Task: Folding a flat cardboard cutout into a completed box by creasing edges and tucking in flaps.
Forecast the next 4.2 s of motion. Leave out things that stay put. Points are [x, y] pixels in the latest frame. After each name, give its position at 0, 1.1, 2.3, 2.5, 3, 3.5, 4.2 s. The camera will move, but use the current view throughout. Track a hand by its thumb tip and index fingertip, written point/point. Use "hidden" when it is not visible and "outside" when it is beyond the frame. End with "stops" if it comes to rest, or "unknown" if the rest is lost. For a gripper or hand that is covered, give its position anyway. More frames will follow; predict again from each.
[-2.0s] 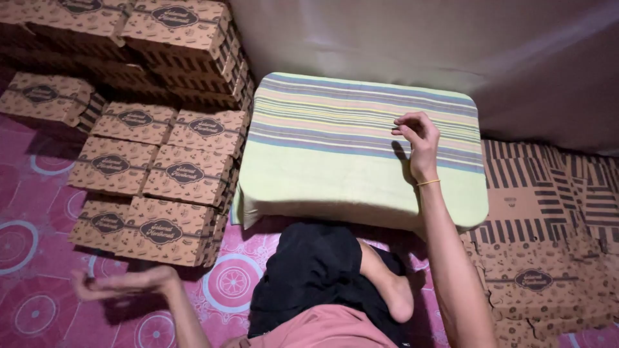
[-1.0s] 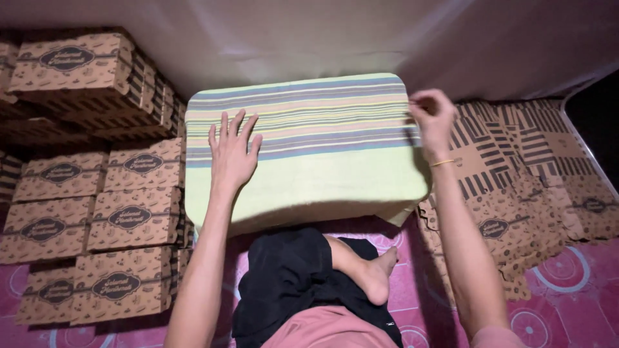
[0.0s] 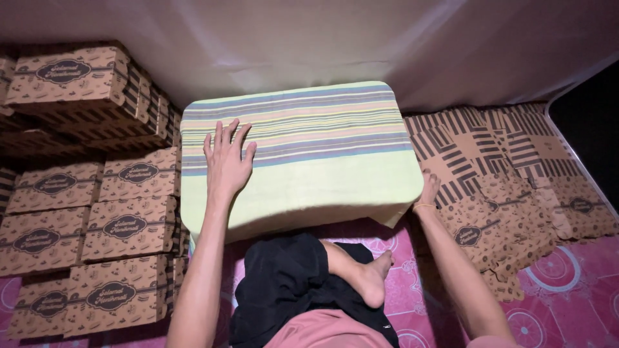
printed brown cardboard box cutout: [453, 189] [347, 100] [290, 179] [294, 181] stops
left hand: [256, 143]/[250, 127] [246, 151]/[240, 131] [286, 134]/[281, 112] [304, 138]/[293, 119] [318, 149]/[310, 123] [317, 150]/[309, 124] [311, 148]/[306, 124]
right hand: [419, 175]/[418, 176] [362, 21]/outside [317, 130]/[315, 94] [314, 134]/[301, 108] [321, 143]/[310, 120] [319, 150]/[317, 121] [311, 127]/[312, 100]

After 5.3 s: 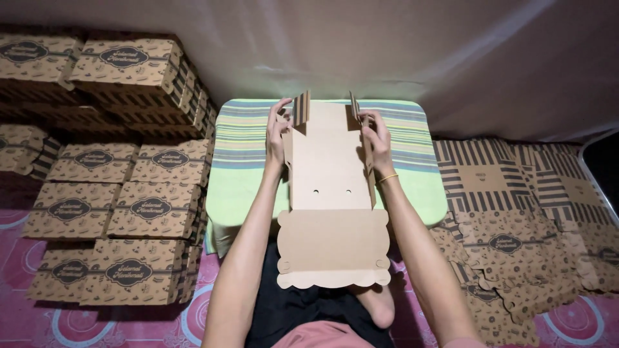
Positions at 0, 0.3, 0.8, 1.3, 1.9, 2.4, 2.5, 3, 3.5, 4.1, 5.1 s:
left hand: [287, 122]/[290, 98] [290, 122]/[289, 95] [292, 126]/[299, 99] [290, 116]/[293, 107] [306, 132]/[296, 102] [299, 132]/[292, 102] [297, 129]/[291, 102] [297, 126]/[291, 101] [297, 117]/[291, 100] [300, 119]/[303, 109] [377, 147]/[375, 120]
right hand: [362, 125]/[357, 109] [376, 131]/[373, 109] [376, 134]/[378, 103] [373, 136]/[361, 118] [375, 133]/[373, 107] [376, 132]/[371, 123] [375, 131]/[372, 125] [374, 133]/[371, 127] [373, 136]/[370, 128] [367, 128]/[363, 118] [372, 123]/[370, 120]

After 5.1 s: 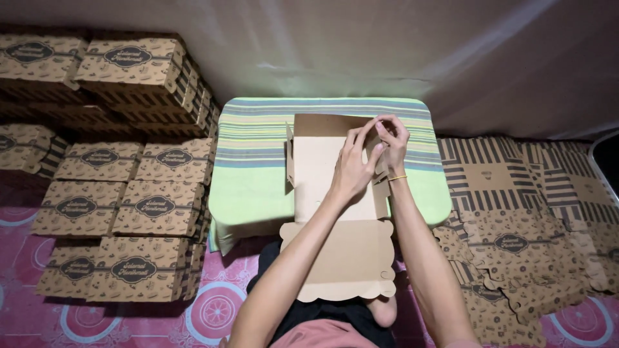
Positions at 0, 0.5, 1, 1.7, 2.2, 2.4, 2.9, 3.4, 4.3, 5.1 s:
left hand: [380, 146]/[378, 118] [371, 138]/[374, 118] [374, 139]/[371, 117] [377, 142]/[373, 116] [375, 140]/[363, 110] [376, 141]/[368, 111] [366, 138]/[374, 123] [369, 143]/[378, 126] [363, 134]/[365, 130] [368, 148]/[371, 134]
right hand: [375, 121]/[373, 118] [383, 126]/[382, 116] [372, 133]/[374, 118] [371, 129]/[375, 125] [373, 130]/[377, 124] [373, 131]/[376, 124] [373, 130]/[377, 123] [381, 124]/[380, 116] [372, 132]/[389, 101] [371, 125]/[371, 116]

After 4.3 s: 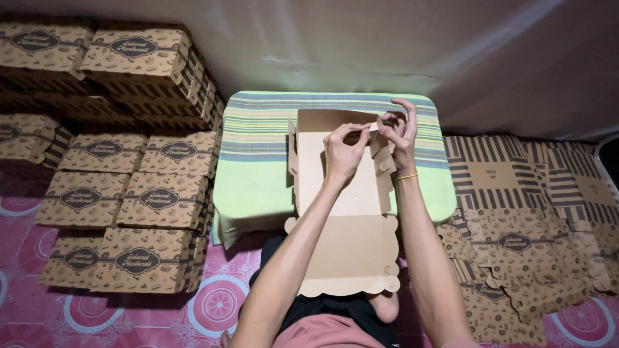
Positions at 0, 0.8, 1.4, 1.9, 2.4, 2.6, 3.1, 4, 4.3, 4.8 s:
left hand: [369, 130]/[371, 125] [373, 144]/[377, 130] [295, 124]/[293, 113] [293, 131]/[293, 118] [298, 130]/[296, 121] [298, 130]/[294, 121] [299, 131]/[295, 122] [298, 131]/[295, 122] stops
right hand: [378, 128]/[396, 97] [377, 121]/[377, 111] [380, 121]/[379, 113] [304, 122]/[300, 109] [307, 130]/[307, 110] [305, 131]/[301, 113] [308, 129]/[299, 116] [298, 137]/[298, 116] stops

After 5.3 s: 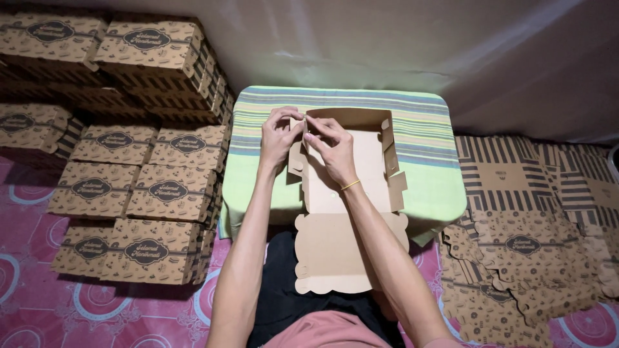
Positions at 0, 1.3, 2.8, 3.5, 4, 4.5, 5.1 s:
left hand: [307, 123]/[302, 117] [307, 122]/[301, 117] [306, 120]/[301, 114] [302, 119]/[294, 104] [303, 114]/[298, 104] [314, 122]/[307, 106] [302, 120]/[308, 122]
right hand: [303, 136]/[308, 116] [304, 135]/[309, 115] [304, 136]/[306, 117] [305, 133]/[306, 119] [304, 134]/[304, 120] [311, 121]/[309, 129] [313, 127]/[313, 131]

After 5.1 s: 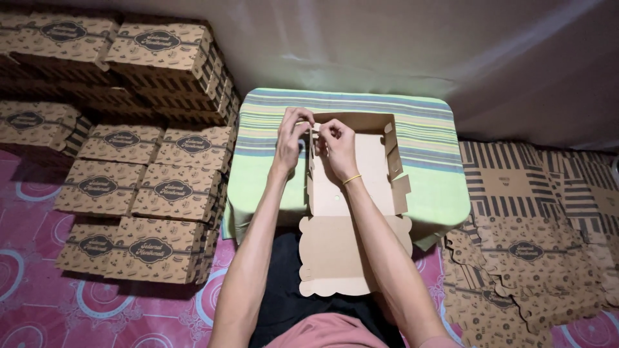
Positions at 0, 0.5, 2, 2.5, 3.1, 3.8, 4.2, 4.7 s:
printed brown cardboard box cutout: [353, 193] [352, 193] [355, 184] [358, 162] [330, 117] [321, 129] stops
left hand: [308, 121]/[313, 124] [308, 124]/[316, 124] [312, 187]/[319, 164] [306, 155]/[318, 152] [325, 162]/[319, 156] [351, 146]/[355, 137] stops
right hand: [318, 129]/[318, 133] [311, 131]/[312, 139] [403, 189]/[425, 148] [402, 148]/[404, 126] [416, 144]/[416, 129] [355, 144]/[356, 134] [369, 154]/[370, 138] [359, 146]/[366, 138]

